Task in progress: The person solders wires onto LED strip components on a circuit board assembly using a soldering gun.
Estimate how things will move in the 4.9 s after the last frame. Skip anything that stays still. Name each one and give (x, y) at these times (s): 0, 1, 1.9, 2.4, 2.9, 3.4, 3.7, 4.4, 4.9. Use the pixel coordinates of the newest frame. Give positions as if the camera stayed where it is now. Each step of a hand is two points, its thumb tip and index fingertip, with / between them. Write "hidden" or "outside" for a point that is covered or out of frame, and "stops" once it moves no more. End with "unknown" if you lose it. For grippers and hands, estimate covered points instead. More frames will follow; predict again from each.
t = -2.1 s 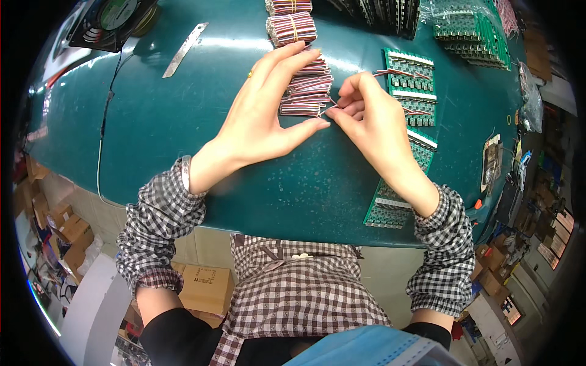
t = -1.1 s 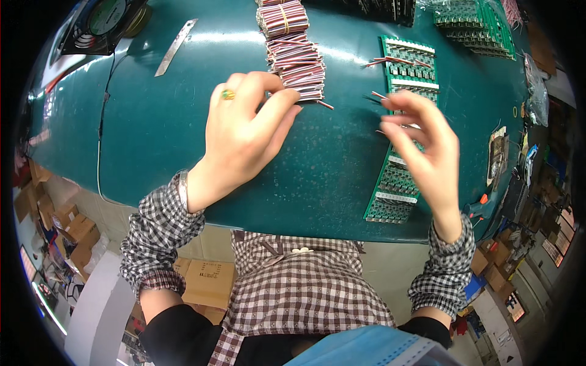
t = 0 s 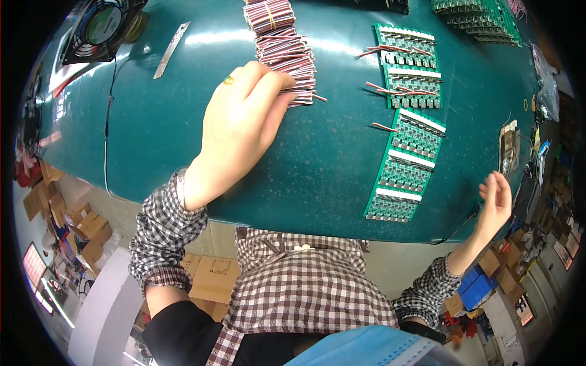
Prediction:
green soldering gun with orange trigger: hidden (505, 203) (509, 246) (496, 216) (494, 207) (487, 200) (490, 214) (472, 219) (467, 221)
short red, white and black wire: hidden hidden (374, 137) (418, 190) (424, 196) (418, 191) (377, 141) (378, 136) (381, 135)
left hand: (286, 96)/(283, 90) (286, 81)/(281, 72) (366, 140)/(372, 126) (416, 193)/(413, 163) (417, 212)/(425, 172) (412, 198)/(420, 186) (374, 144)/(374, 139) (375, 137)/(376, 133) (381, 135)/(381, 130)
right hand: (491, 178)/(492, 173) (494, 200)/(482, 212) (500, 248)/(505, 235) (452, 212)/(466, 195) (438, 199)/(465, 178) (437, 197)/(460, 177) (478, 230)/(474, 200) (460, 240)/(456, 212) (455, 243)/(447, 218)

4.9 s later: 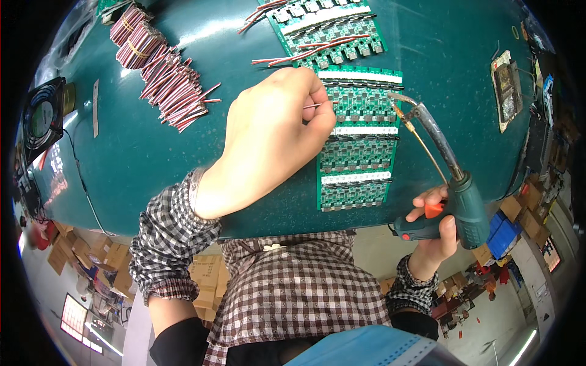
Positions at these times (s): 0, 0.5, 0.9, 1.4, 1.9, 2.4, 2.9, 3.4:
green soldering gun with orange trigger: (460, 194) (456, 196) (456, 197) (455, 201) (443, 201) (440, 200) (437, 199) (434, 200)
right hand: (450, 221)/(438, 186) (445, 222)/(435, 188) (441, 224)/(433, 190) (440, 229)/(432, 194) (429, 226)/(421, 190) (423, 223)/(415, 195) (419, 223)/(408, 206) (413, 224)/(406, 208)

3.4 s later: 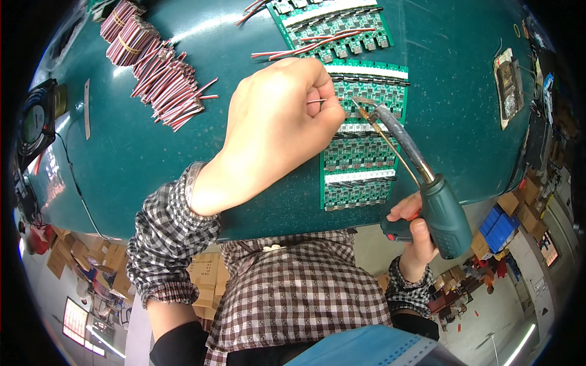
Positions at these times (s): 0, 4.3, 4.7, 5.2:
right hand: (417, 221)/(408, 205) (420, 224)/(415, 192) (421, 222)/(414, 188) (421, 222)/(411, 195)

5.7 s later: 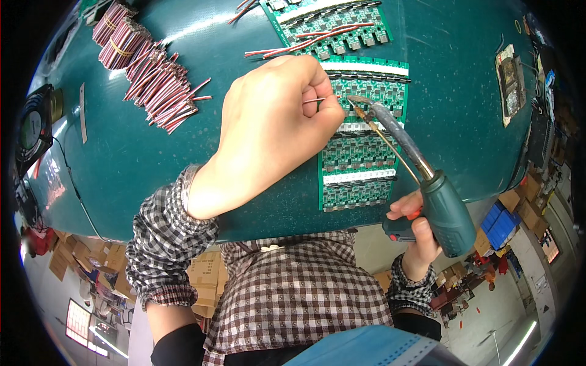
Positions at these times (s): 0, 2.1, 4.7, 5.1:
right hand: (420, 220)/(409, 197) (422, 221)/(419, 184) (418, 222)/(413, 194) (431, 224)/(425, 192)

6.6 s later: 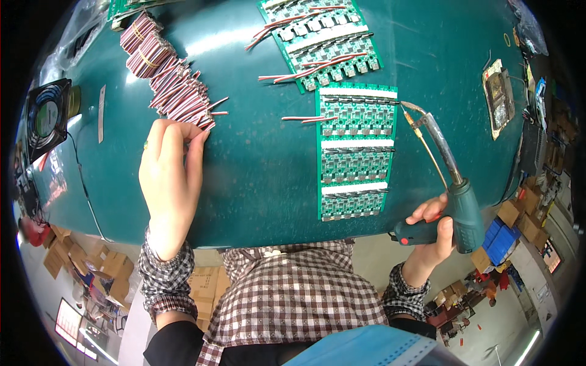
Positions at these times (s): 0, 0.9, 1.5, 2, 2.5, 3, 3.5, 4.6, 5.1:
green soldering gun with orange trigger: (460, 198) (465, 199) (459, 201) (458, 200) (457, 200) (456, 199) (456, 201) (436, 208) (431, 206)
short red, white and black wire: hidden (193, 140) (318, 129) (327, 119) (334, 124) (322, 118) hidden (326, 122) (327, 120)
left hand: (200, 135)/(191, 135) (195, 149)/(190, 147) (312, 136)/(314, 126) (309, 127)/(319, 118) (306, 140)/(325, 126) (304, 126)/(314, 114) (323, 116)/(324, 111) (328, 118)/(327, 114) (329, 117)/(327, 113)
right hand: (446, 221)/(443, 192) (452, 221)/(447, 193) (447, 223)/(443, 193) (446, 222)/(441, 193) (444, 222)/(440, 194) (443, 222)/(439, 193) (441, 224)/(437, 196) (421, 231)/(414, 203) (413, 227)/(406, 209)

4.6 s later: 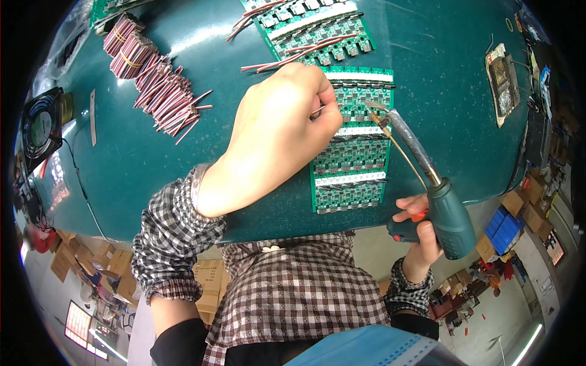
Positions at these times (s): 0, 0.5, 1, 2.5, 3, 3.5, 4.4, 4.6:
green soldering gun with orange trigger: (441, 199) (435, 198) (432, 198) (430, 195) (429, 194) (433, 196) (530, 215) (527, 250)
short red, white and black wire: (320, 109) (321, 107) (322, 108) (321, 107) (322, 107) (321, 107) (305, 112) (325, 109)
left hand: (322, 105)/(320, 101) (323, 104)/(321, 99) (324, 105)/(321, 99) (324, 105)/(320, 100) (323, 106)/(321, 100) (322, 106)/(321, 101) (309, 111)/(305, 107) (326, 110)/(319, 102)
right hand: (425, 225)/(418, 195) (416, 221)/(409, 200) (405, 221)/(415, 191) (408, 217)/(409, 190) (399, 218)/(417, 183) (410, 218)/(414, 188) (518, 197)/(513, 181) (521, 226)/(518, 205)

